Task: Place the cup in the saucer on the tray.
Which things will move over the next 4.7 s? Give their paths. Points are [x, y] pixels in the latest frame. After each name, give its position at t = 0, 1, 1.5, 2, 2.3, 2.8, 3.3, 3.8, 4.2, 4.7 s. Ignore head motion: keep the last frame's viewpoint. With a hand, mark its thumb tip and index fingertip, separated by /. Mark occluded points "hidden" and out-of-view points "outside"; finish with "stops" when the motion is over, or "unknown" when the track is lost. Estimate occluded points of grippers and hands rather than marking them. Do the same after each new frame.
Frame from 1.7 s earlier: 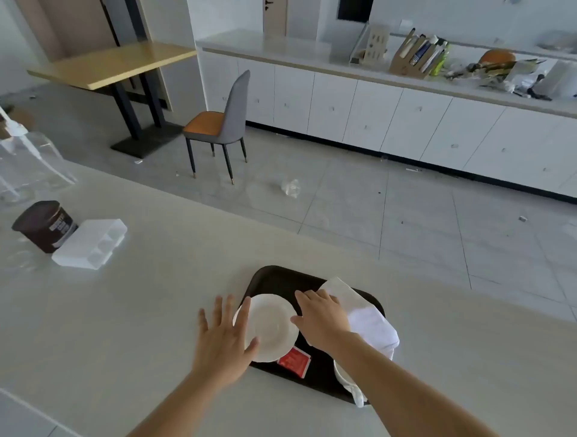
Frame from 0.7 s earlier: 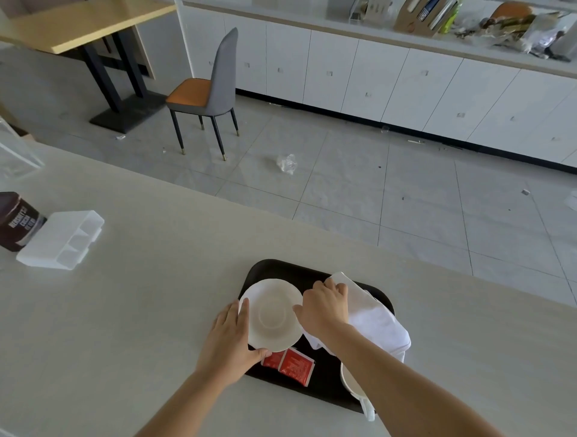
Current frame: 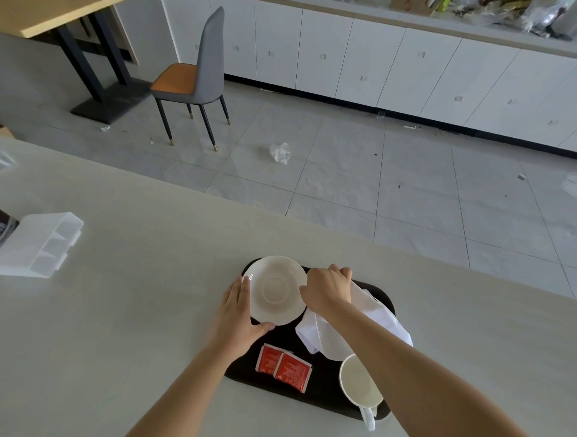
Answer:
white cup with handle: [362, 383] [362, 383] [363, 378] [363, 377] [367, 369] [300, 299] [278, 279] [275, 285] stops
left hand: [274, 322]/[244, 274] [255, 341]/[232, 302] [242, 349]/[228, 310] [240, 347]/[228, 311] stops
right hand: [310, 287]/[315, 293] [359, 343]/[359, 333] [358, 420]/[380, 427] [368, 410]/outside [372, 407]/[375, 434] [307, 326]/[314, 349] [285, 298]/[285, 316] [268, 307]/[273, 331] [265, 307]/[265, 326] [262, 305]/[262, 323]

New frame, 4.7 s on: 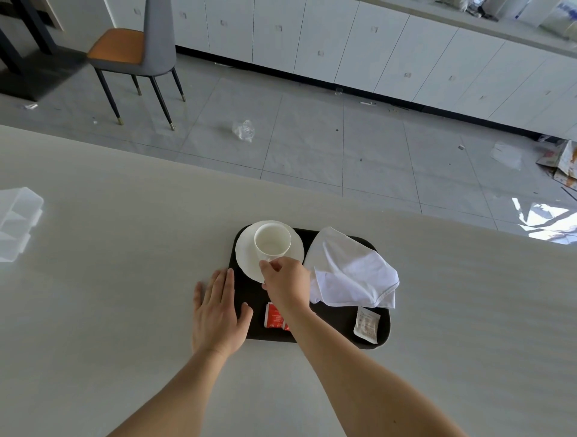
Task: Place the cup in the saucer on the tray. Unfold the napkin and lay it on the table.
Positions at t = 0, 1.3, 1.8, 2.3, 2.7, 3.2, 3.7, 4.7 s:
white cloth napkin: [352, 270] [364, 275] [376, 260] [432, 238] outside outside outside [562, 411]
left hand: [243, 303]/[227, 273] [338, 274]/[332, 263] [337, 256]/[344, 246] [375, 221]/[394, 200] [549, 229]/outside outside [492, 378]/[468, 359] [444, 343]/[451, 328]
right hand: [265, 261]/[265, 278] [370, 272]/[372, 255] [385, 251]/[389, 260] [456, 219]/[461, 234] outside outside outside [547, 345]/[545, 312]

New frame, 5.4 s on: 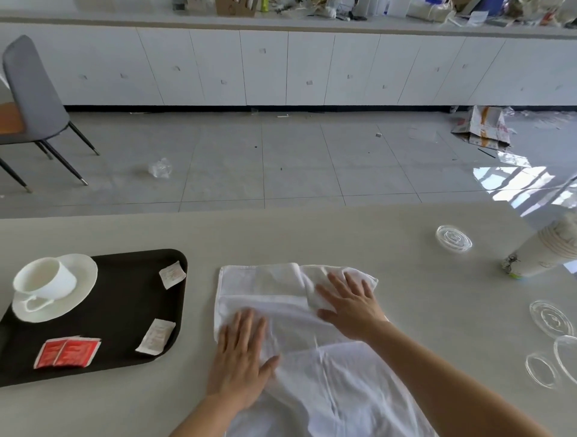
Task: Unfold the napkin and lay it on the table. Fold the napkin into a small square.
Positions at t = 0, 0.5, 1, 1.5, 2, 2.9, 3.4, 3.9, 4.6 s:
white cloth napkin: [314, 350] [302, 335] [303, 331] [308, 333] [296, 335] [296, 339] [296, 353] [296, 345] [292, 307]
left hand: [275, 353]/[259, 319] [264, 342]/[258, 308] [263, 329]/[257, 298] [247, 396]/[221, 358] [236, 398]/[208, 360] outside [183, 414]/[187, 416] [188, 380]/[185, 355] [199, 274]/[199, 268]
right hand: [320, 307]/[320, 281] [350, 274]/[349, 270] [361, 253]/[358, 240] [332, 319]/[343, 286] [334, 360]/[339, 324] outside/[403, 422] [416, 415]/[414, 418] [405, 337]/[405, 345] [368, 259]/[369, 267]

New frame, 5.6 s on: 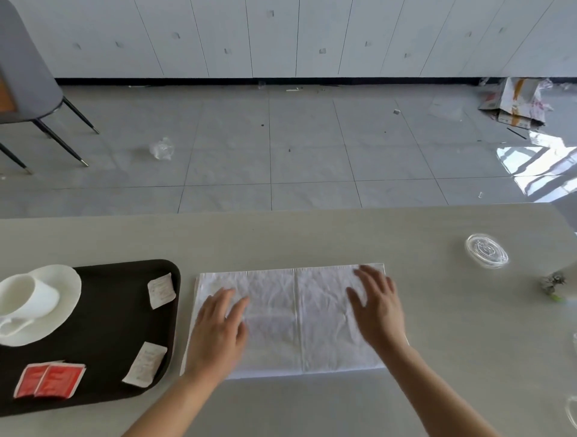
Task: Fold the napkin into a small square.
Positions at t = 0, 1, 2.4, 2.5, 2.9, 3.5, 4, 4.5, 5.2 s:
white cloth napkin: [298, 320] [297, 327] [299, 338] [299, 340] [315, 353] [350, 332] [355, 328] stops
left hand: [240, 320]/[242, 300] [252, 343]/[237, 312] [191, 394]/[183, 396] [191, 389]/[186, 390] [238, 351]/[238, 342] [366, 346]/[371, 341] [407, 362]/[410, 366] [406, 374]/[404, 371] [346, 328]/[323, 291]
right hand: [351, 291]/[357, 273] [366, 344]/[387, 309] [371, 353]/[390, 313] [370, 352]/[389, 312] [321, 320]/[323, 320] [354, 282]/[352, 277] [393, 302]/[390, 297] [398, 310]/[395, 306] [371, 316]/[377, 287]

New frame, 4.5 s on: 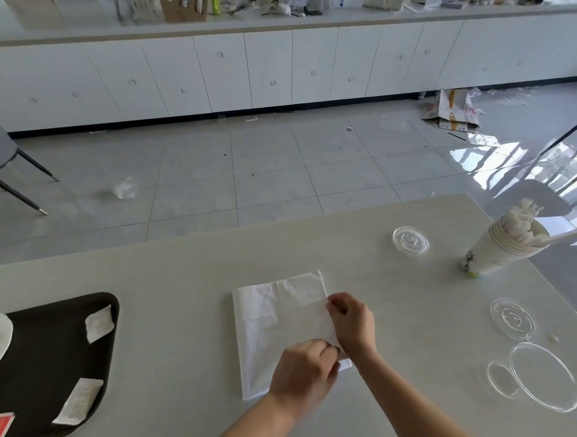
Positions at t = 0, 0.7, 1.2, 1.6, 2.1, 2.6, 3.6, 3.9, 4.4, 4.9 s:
white cloth napkin: [288, 330] [289, 331] [288, 332] [287, 330] [286, 332] [285, 352] [283, 398] [282, 389] [283, 378] [283, 378]
left hand: [332, 365]/[332, 363] [281, 332]/[260, 300] [282, 338]/[261, 305] [283, 358]/[262, 321] [248, 408]/[255, 401] [237, 403]/[249, 394] [226, 424]/[234, 397] [224, 398]/[229, 373] [225, 373]/[225, 355] [227, 373]/[228, 356]
right hand: [330, 307]/[326, 304] [304, 317]/[309, 289] [305, 328]/[318, 293] [309, 339]/[321, 302] [326, 380]/[326, 354] [339, 400]/[331, 384] [338, 390]/[339, 393] [328, 359]/[330, 361] [323, 340]/[323, 340] [325, 345]/[322, 343]

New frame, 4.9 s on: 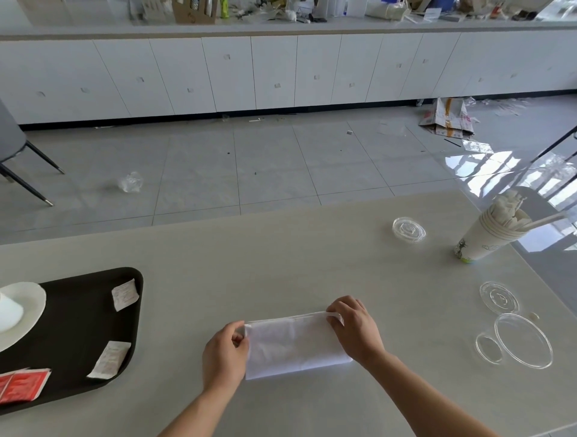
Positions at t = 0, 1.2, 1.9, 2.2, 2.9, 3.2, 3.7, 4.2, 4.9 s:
left hand: [244, 338]/[245, 324] [245, 322]/[244, 327] [277, 345]/[267, 317] [275, 353]/[267, 320] [275, 353]/[266, 320] [270, 357]/[258, 324] [250, 377]/[237, 363] [253, 367]/[253, 381] [255, 366]/[256, 378]
right hand: [332, 317]/[329, 315] [333, 322]/[328, 313] [286, 338]/[292, 308] [292, 343]/[305, 311] [309, 339]/[325, 307] [306, 344]/[320, 312] [282, 356]/[287, 327] [276, 347]/[284, 324] [293, 386]/[291, 358]

